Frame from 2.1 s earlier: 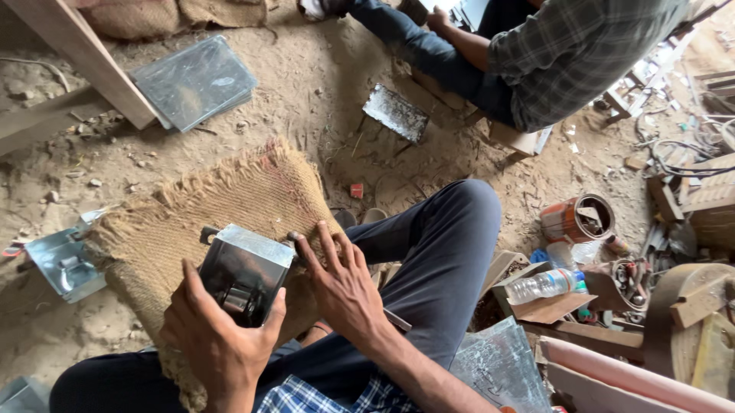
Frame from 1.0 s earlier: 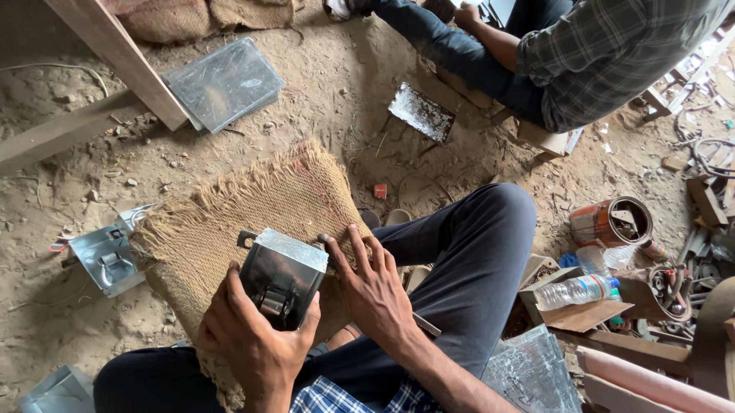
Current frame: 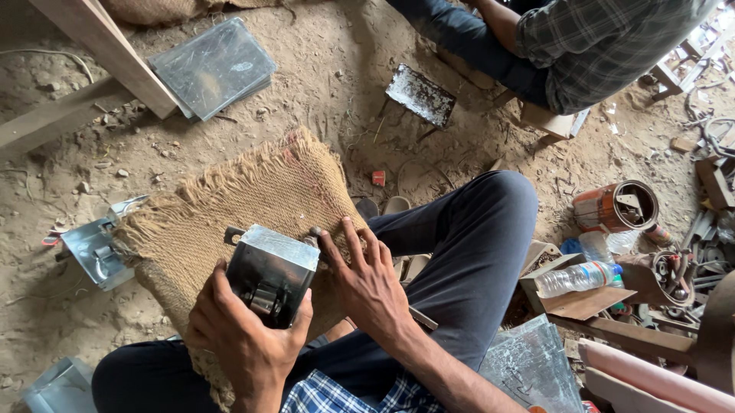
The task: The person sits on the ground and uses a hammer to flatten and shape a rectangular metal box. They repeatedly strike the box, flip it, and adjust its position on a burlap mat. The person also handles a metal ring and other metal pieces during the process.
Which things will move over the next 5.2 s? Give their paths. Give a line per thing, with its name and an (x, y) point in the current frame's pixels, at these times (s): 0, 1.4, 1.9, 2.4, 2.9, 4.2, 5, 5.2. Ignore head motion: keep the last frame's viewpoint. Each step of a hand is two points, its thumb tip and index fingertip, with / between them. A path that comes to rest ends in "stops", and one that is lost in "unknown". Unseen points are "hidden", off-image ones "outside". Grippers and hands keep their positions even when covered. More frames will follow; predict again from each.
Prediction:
rectangular metal box with ring handle and hasp: (271, 275) (271, 278) (272, 276) (268, 281) (259, 297) (263, 288) (219, 252) (212, 250)
left hand: (307, 292)/(219, 264) (307, 294)/(220, 269) (310, 293)/(222, 268) (303, 304)/(211, 281) (226, 345)/(172, 337) (224, 326)/(207, 313) (205, 297)/(161, 278) (191, 290)/(153, 271)
right hand: (339, 274)/(326, 229) (337, 274)/(323, 231) (338, 272)/(326, 229) (344, 287)/(327, 239) (324, 279)/(318, 252) (314, 284)/(314, 252) (314, 281)/(306, 253) (310, 282)/(305, 261)

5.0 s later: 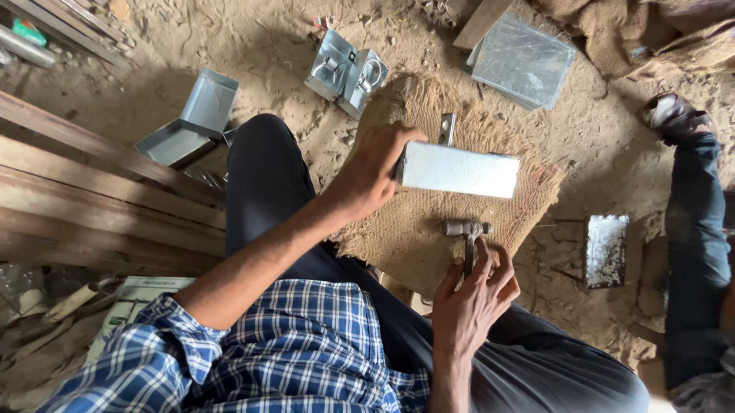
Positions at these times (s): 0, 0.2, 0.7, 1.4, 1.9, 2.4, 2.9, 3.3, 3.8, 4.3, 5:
rectangular metal box with ring handle and hasp: (459, 171) (459, 164) (446, 163) (427, 137) (427, 141) (433, 134) stops
ball-peen hammer: (470, 237) (470, 237) (469, 233) (471, 225) (472, 186) (539, 183) (472, 168) (457, 179) (517, 185) (441, 166) (425, 160)
left hand: (401, 174)/(422, 137) (401, 160)/(427, 128) (398, 152)/(407, 133) (362, 137)/(379, 106) (373, 132)/(384, 112) (369, 142)/(381, 103) (379, 141)/(388, 107) (377, 148)/(386, 114) (375, 148)/(384, 114) stops
right hand: (460, 263)/(482, 244) (458, 260)/(474, 246) (464, 254)/(473, 244) (463, 250)/(480, 227) (456, 216)/(468, 200) (494, 225)/(520, 204) (460, 211)/(475, 187) (434, 214)/(443, 195) (468, 238)/(489, 215) (427, 212)/(439, 187) (418, 208)/(425, 189)

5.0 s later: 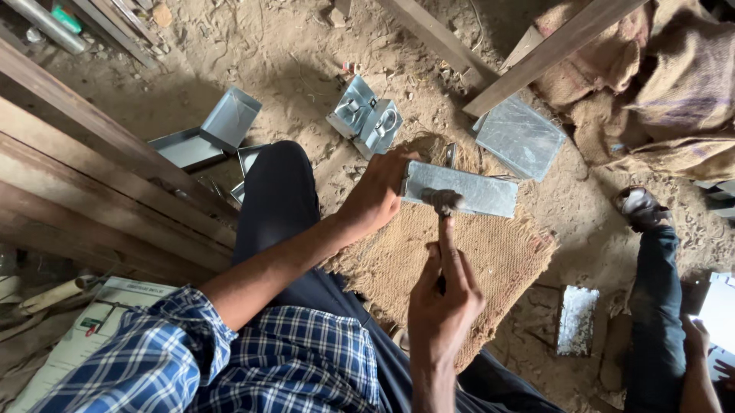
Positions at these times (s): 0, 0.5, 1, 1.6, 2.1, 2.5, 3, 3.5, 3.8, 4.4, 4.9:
ball-peen hammer: (443, 206) (422, 211) (516, 234) (585, 276) (557, 253) (497, 234) (526, 273) (489, 264) (568, 297) (480, 273) (475, 293)
left hand: (398, 193)/(414, 158) (402, 190)/(420, 159) (405, 183)/(419, 161) (400, 182)/(418, 156) (399, 177)/(414, 160) (399, 179)/(417, 157) (398, 173)/(414, 154) (401, 172)/(416, 154) (397, 176)/(414, 153) (396, 174)/(413, 154) (401, 172)/(413, 150)
right hand: (441, 253)/(449, 236) (417, 254)/(422, 230) (488, 264)/(507, 246) (543, 295)/(582, 290) (530, 280)/(541, 263) (489, 270)/(501, 245) (507, 309)/(528, 285) (481, 298)/(492, 275) (534, 325)/(567, 313) (473, 311)/(485, 280) (467, 329)/(480, 310)

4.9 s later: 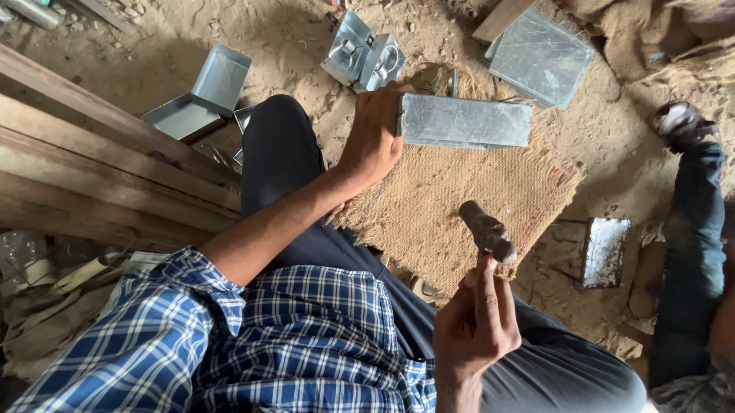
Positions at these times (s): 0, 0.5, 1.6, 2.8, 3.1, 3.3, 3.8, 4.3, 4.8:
ball-peen hammer: (487, 241) (426, 201) (454, 234) (528, 310) (560, 323) (495, 269) (538, 312) (486, 282) (614, 296)
right hand: (480, 279)/(493, 257) (429, 244)/(429, 216) (454, 272)/(463, 245) (507, 337)/(540, 322) (524, 345)/(563, 335) (485, 309)/(505, 274) (517, 337)/(540, 329) (474, 321)/(494, 289) (559, 322)/(605, 313)

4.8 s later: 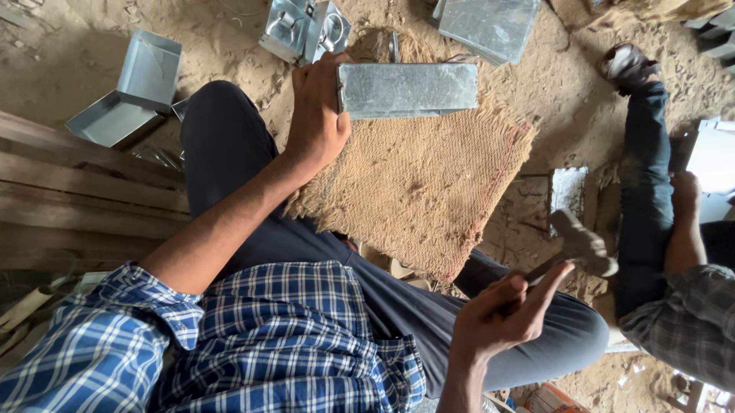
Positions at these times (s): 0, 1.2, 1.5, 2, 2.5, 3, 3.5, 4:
ball-peen hammer: (572, 250) (540, 165) (480, 150) (489, 164) (449, 155) (535, 165) (469, 167) (483, 189)
right hand: (523, 283)/(565, 268) (500, 206)/(528, 177) (466, 196)/(480, 160) (476, 208)/(497, 176) (441, 202)/(452, 169) (498, 214)/(535, 187) (457, 210)/(474, 176) (462, 220)/(461, 227)

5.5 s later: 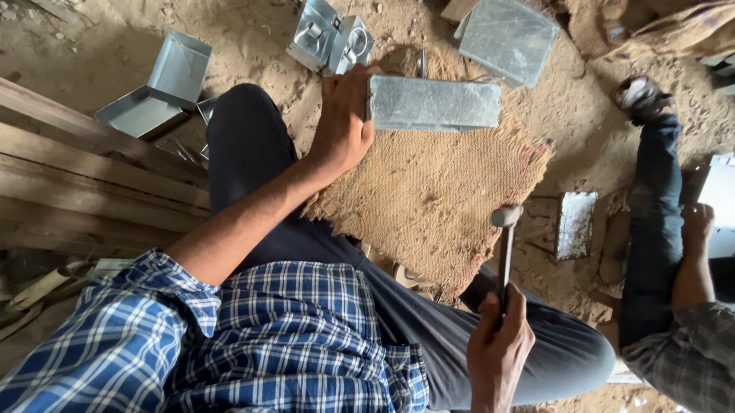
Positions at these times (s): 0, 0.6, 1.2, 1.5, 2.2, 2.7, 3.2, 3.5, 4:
ball-peen hammer: (506, 235) (481, 219) (538, 231) (546, 233) (595, 268) (669, 314) (670, 286) (573, 244) (513, 224)
right hand: (497, 296)/(498, 293) (464, 277)/(459, 280) (493, 283)/(480, 290) (498, 282)/(482, 293) (519, 298)/(501, 300) (554, 306)/(531, 305) (576, 312)/(562, 309) (537, 284)/(552, 284) (499, 270)/(482, 265)

